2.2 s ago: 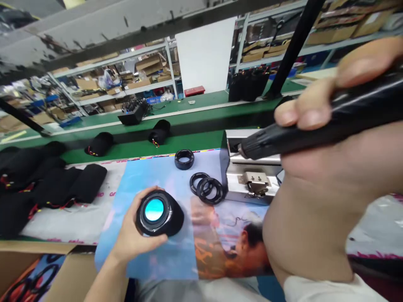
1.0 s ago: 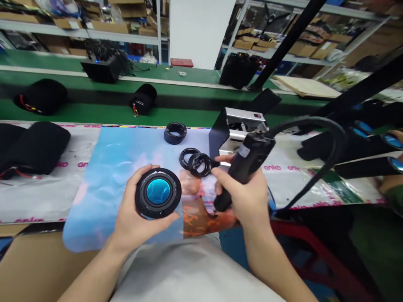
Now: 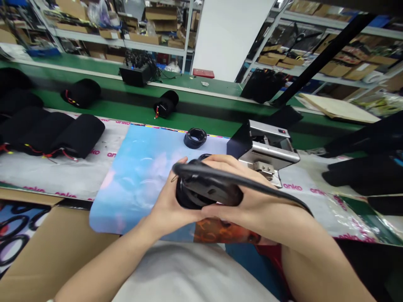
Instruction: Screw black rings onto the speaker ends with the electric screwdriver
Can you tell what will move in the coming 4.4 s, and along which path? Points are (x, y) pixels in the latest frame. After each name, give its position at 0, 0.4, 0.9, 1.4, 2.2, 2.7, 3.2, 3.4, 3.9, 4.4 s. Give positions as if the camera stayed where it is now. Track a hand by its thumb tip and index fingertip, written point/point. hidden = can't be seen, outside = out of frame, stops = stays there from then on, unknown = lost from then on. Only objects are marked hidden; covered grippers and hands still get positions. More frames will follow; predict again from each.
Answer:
black electric screwdriver: (211, 186) (229, 178) (234, 180) (225, 176) outside outside outside outside (402, 126) (379, 133)
black cylindrical speaker with blue end: (188, 190) (198, 187) (200, 188) (197, 185) (235, 193) (237, 191) stops
black plastic ring: (203, 174) (198, 186) (200, 187) (198, 185) (235, 193) (237, 191) stops
left hand: (217, 211)/(191, 159) (216, 214)/(186, 156) (215, 217)/(186, 160) (222, 231)/(192, 158) (245, 212)/(236, 170) (248, 212)/(238, 169) (250, 212)/(239, 169) (252, 212)/(239, 169) (254, 213)/(238, 170) (256, 211)/(239, 169)
right hand: (201, 207)/(189, 168) (199, 205)/(208, 173) (200, 209)/(209, 173) (202, 203)/(209, 173) outside/(362, 134) outside/(401, 130) unknown

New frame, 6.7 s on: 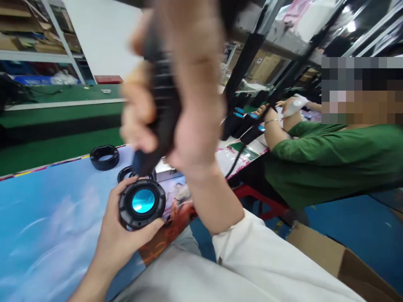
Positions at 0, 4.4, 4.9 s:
black cylindrical speaker with blue end: (142, 203) (48, 128) (72, 180)
left hand: (159, 210)/(136, 180) (71, 131)/(16, 93) unknown

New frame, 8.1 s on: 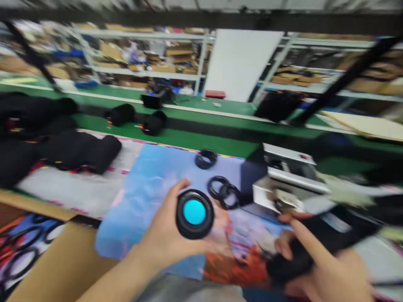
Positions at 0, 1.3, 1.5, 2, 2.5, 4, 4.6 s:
black electric screwdriver: (321, 239) (228, 200) (237, 204) (245, 207) (265, 236) (269, 222) (224, 200)
black cylindrical speaker with blue end: (195, 214) (193, 203) (191, 204) (190, 204) (184, 195) (191, 202) (188, 206)
black plastic ring: (230, 197) (201, 202) (208, 199) (214, 203) (227, 228) (226, 203) (192, 204)
left hand: (214, 247)/(185, 183) (208, 226)/(197, 183) (207, 226)/(196, 183) (205, 223)/(195, 184) (197, 206)/(184, 173) (206, 224)/(188, 181) (204, 252)/(180, 177)
right hand: (282, 216)/(283, 218) (206, 222)/(203, 179) (207, 222)/(213, 182) (211, 230)/(216, 185) (241, 242)/(250, 215) (227, 225)/(237, 189) (197, 222)/(202, 180)

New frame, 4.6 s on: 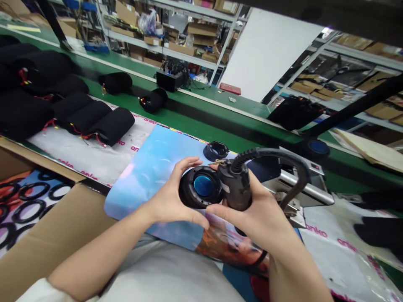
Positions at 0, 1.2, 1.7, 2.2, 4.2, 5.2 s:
black electric screwdriver: (236, 188) (231, 195) (270, 191) outside hidden outside
black cylindrical speaker with blue end: (200, 188) (200, 190) (200, 185) (231, 199) (256, 207) (256, 208)
black plastic ring: (203, 186) (202, 189) (200, 185) (230, 199) (256, 206) (256, 207)
left hand: (211, 229)/(196, 160) (207, 216)/(198, 159) (218, 208)/(205, 162) (235, 214)/(239, 179) (266, 229)/(263, 188) (274, 236)/(260, 185)
right hand: (207, 203)/(214, 168) (206, 207)/(214, 177) (235, 191)/(242, 165) unknown

